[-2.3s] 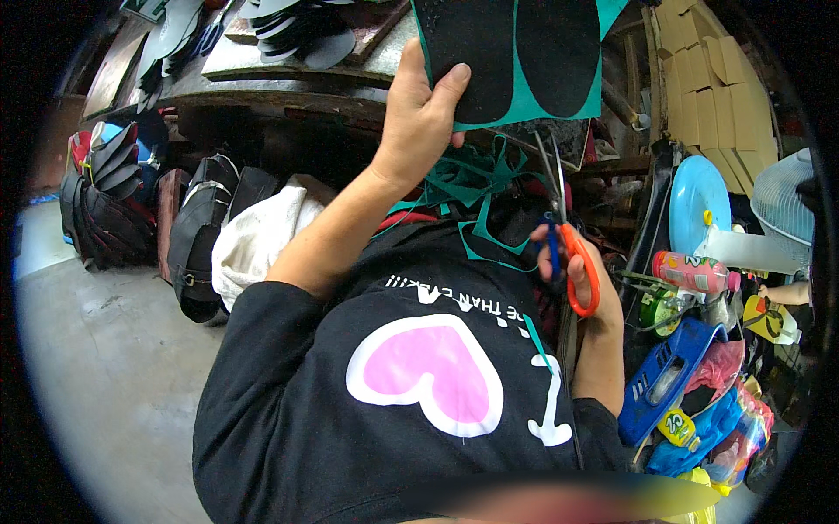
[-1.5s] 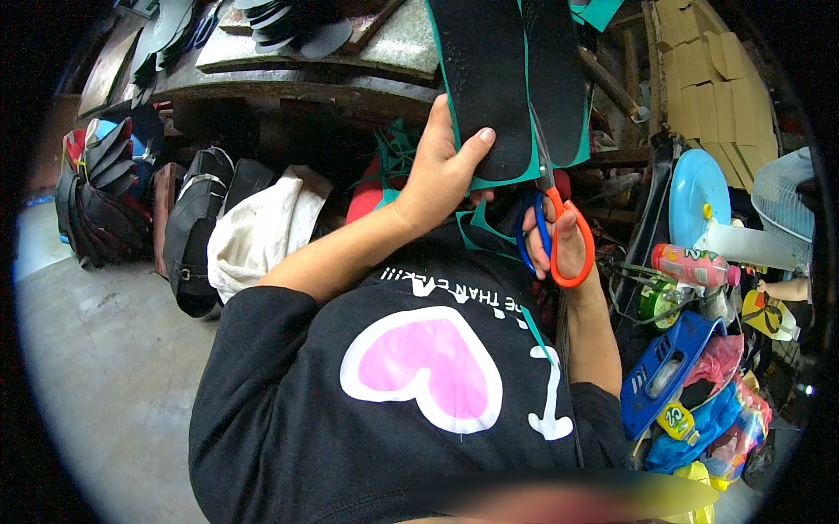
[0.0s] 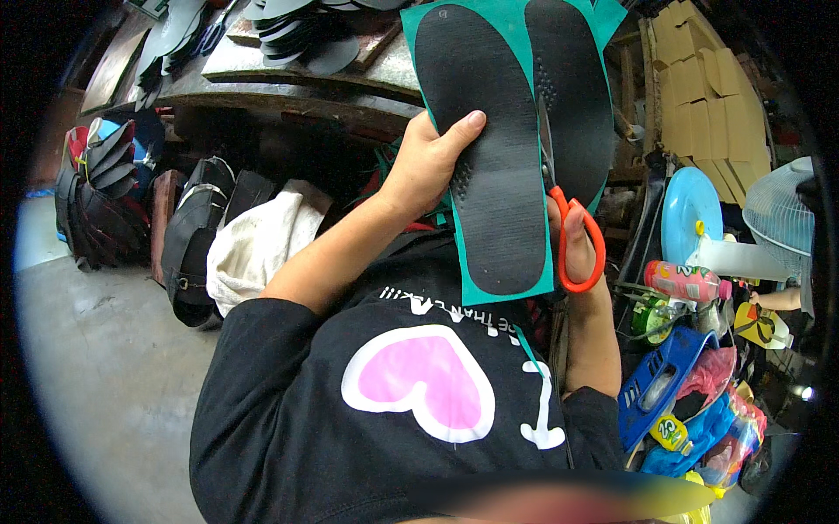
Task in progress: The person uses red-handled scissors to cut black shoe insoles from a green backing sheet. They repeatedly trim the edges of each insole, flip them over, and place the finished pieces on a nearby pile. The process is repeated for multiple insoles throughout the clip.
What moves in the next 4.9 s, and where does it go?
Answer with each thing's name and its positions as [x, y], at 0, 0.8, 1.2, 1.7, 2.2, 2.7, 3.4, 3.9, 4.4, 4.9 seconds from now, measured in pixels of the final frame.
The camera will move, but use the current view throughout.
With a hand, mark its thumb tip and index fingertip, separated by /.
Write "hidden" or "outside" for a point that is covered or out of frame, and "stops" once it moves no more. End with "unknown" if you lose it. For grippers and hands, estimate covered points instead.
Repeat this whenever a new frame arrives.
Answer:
red and blue handled scissors: [553, 191] [552, 105] [537, 46] [547, 97] [560, 185] [545, 213] [550, 214] [559, 214] [550, 213] [567, 200]
black shoe insole: [490, 151] [492, 116] [494, 102] [465, 78] [465, 47] [444, 59] [454, 68] [487, 83] [474, 126] [496, 133]
black shoe insole: [572, 105] [551, 32] [544, 102] stops
left hand: [481, 112]/[490, 112] [483, 86]/[497, 91] [481, 74]/[496, 79] [406, 24]/[442, 34] [490, 117]/[474, 78] [480, 107]/[467, 79] [497, 123]/[488, 93] [518, 168]/[518, 137] [464, 103]/[469, 89] [500, 134]/[495, 114]
right hand: [582, 207]/[517, 195] [586, 113]/[516, 132] [560, 42]/[503, 60] [521, 134]/[523, 112] [533, 214]/[538, 199] [579, 253]/[502, 233] [587, 260]/[514, 247] [594, 254]/[510, 226] [572, 247]/[511, 234] [593, 234]/[526, 188]

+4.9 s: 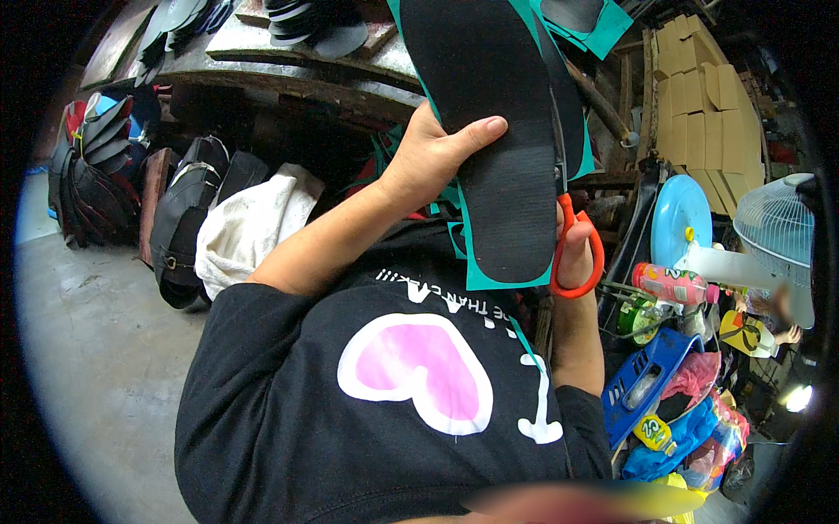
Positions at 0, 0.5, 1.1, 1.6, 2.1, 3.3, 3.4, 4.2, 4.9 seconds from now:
red and blue handled scissors: [562, 194] [563, 186] [563, 166] [586, 155] [598, 157] [597, 187] [596, 190] [568, 194] [570, 201]
black shoe insole: [498, 124] [498, 141] [487, 116] [502, 131] [498, 138] [444, 167] [442, 167] [435, 78] [437, 64]
left hand: [503, 124]/[498, 106] [502, 144]/[504, 126] [490, 72]/[484, 41] [531, 74]/[519, 59] [538, 88]/[525, 65] [484, 152]/[497, 123] [481, 152]/[493, 124] [491, 118]/[507, 102] [492, 126]/[493, 115]
right hand: [587, 227]/[522, 181] [599, 219]/[518, 185] [592, 202]/[530, 202] [625, 196]/[529, 183] [635, 202]/[541, 180] [646, 227]/[564, 227] [646, 230]/[565, 231] [593, 232]/[538, 226] [612, 240]/[537, 235]

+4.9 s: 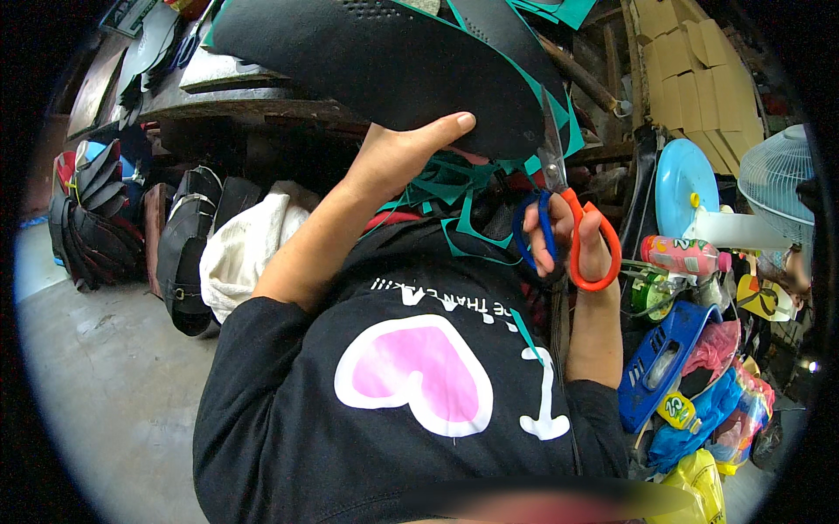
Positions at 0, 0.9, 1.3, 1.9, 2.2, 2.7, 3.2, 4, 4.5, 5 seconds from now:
red and blue handled scissors: [558, 183] [556, 193] [557, 197] [556, 196] [564, 187] [564, 178] [571, 145] [592, 114] [589, 114] [585, 145]
black shoe insole: [400, 63] [436, 71] [458, 82] [471, 103] [489, 127] [492, 155] [497, 112] [527, 149] [474, 147] [429, 151]
left hand: [466, 117]/[467, 105] [481, 160]/[478, 127] [473, 175]/[473, 147] [466, 103]/[455, 56] [500, 114]/[466, 53] [507, 133]/[477, 66] [494, 75]/[486, 37] [536, 48]/[537, 50] [522, 66]/[518, 69] [498, 90]/[494, 89]
right hand: [607, 221]/[530, 224] [597, 229]/[521, 231] [595, 229]/[523, 237] [580, 225]/[530, 229] [592, 217]/[525, 183] [600, 211]/[515, 188] [608, 180]/[531, 179] [639, 145]/[544, 95] [637, 149]/[538, 147] [646, 183]/[549, 188]

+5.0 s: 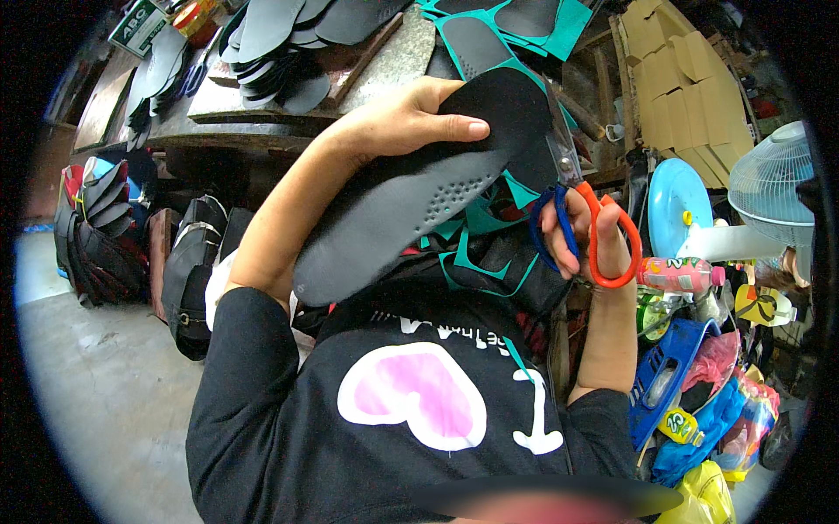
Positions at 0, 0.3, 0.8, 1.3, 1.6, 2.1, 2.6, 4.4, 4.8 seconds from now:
red and blue handled scissors: [572, 178] [574, 179] [574, 186] [571, 202] [571, 211] [537, 200] [545, 198] [613, 196] [607, 171]
black shoe insole: [426, 190] [443, 206] [436, 207] [420, 211] [412, 207] [379, 121] [371, 106] [284, 1] outside
black shoe insole: [482, 55] [482, 55] [482, 55] [482, 55] [482, 55] [482, 55] [482, 55] [482, 55] [504, 100]
left hand: [489, 131]/[486, 127] [502, 152]/[505, 140] [496, 158]/[495, 147] [477, 169]/[476, 152] [466, 172]/[466, 156] [468, 141]/[481, 136] [473, 145]/[481, 153] [323, 21]/outside [451, 97]/[446, 40]
right hand: [630, 211]/[539, 221] [637, 219]/[523, 211] [634, 228]/[524, 222] [624, 240]/[542, 243] [617, 245]/[554, 254] [564, 232]/[511, 232] [589, 233]/[519, 239] [593, 211]/[588, 214] [571, 180]/[580, 179]

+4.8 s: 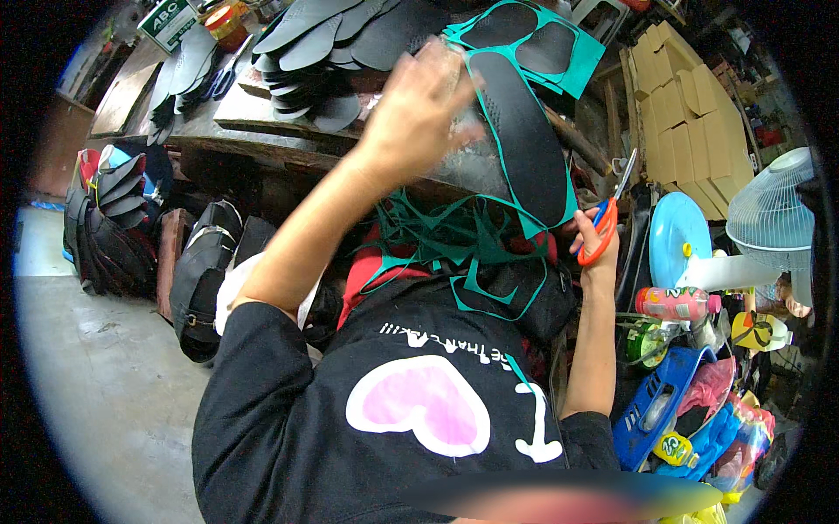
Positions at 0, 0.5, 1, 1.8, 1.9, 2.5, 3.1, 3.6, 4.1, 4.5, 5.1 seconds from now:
red and blue handled scissors: [611, 204] [609, 199] [662, 241] [546, 225] [539, 229] [529, 257] [532, 262] [540, 263] [542, 257] [554, 255] [554, 247]
black shoe insole: [524, 138] [508, 161] [403, 339] [478, 171] [470, 173] [448, 128] [441, 136] [457, 142] [472, 152] [477, 170] [493, 188]
left hand: [471, 129]/[471, 74] [457, 278]/[461, 240] [466, 286]/[451, 254] [489, 252]/[489, 201] [484, 240]/[485, 199] [487, 181]/[467, 139] [480, 183]/[465, 144] [494, 205]/[484, 162] [487, 193]/[482, 157] [503, 202]/[494, 175] [505, 231]/[508, 201]
right hand: [577, 212]/[585, 211] [574, 231]/[581, 215] [628, 294]/[628, 264] [507, 264]/[521, 246] [506, 264]/[520, 247] [561, 296]/[497, 267] [575, 303]/[502, 295] [579, 301]/[508, 297] [568, 293]/[510, 287] [586, 285]/[502, 268] [594, 278]/[509, 259]

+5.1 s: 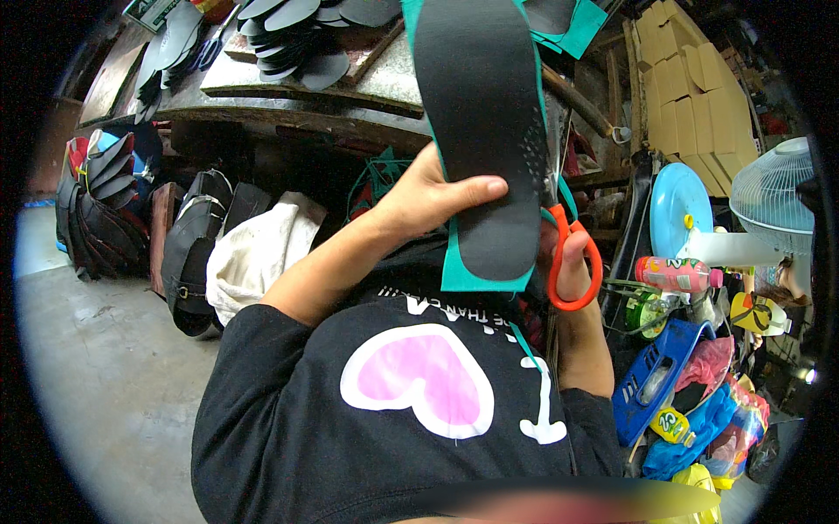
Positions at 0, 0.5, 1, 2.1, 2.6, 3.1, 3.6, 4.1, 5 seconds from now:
red and blue handled scissors: [554, 203] [557, 190] [566, 189] [580, 137] [590, 146] [580, 165] [576, 187] [541, 183] [543, 201]
black shoe insole: [488, 128] [489, 130] [501, 140] [485, 135] [470, 161] [437, 169] [413, 166] [370, 88] [399, 79]
left hand: [502, 185]/[506, 155] [506, 194]/[508, 143] [502, 120]/[471, 75] [490, 83]/[492, 77] [488, 111]/[484, 101] [461, 131]/[458, 120] [417, 91]/[441, 93] [473, 124]/[476, 111] [463, 129]/[463, 116]
right hand: [597, 236]/[506, 216] [591, 226]/[516, 220] [596, 216]/[515, 167] [620, 167]/[538, 172] [627, 177]/[540, 173] [633, 198]/[546, 205] [621, 212]/[556, 231] [579, 215]/[503, 212] [587, 237]/[510, 238]

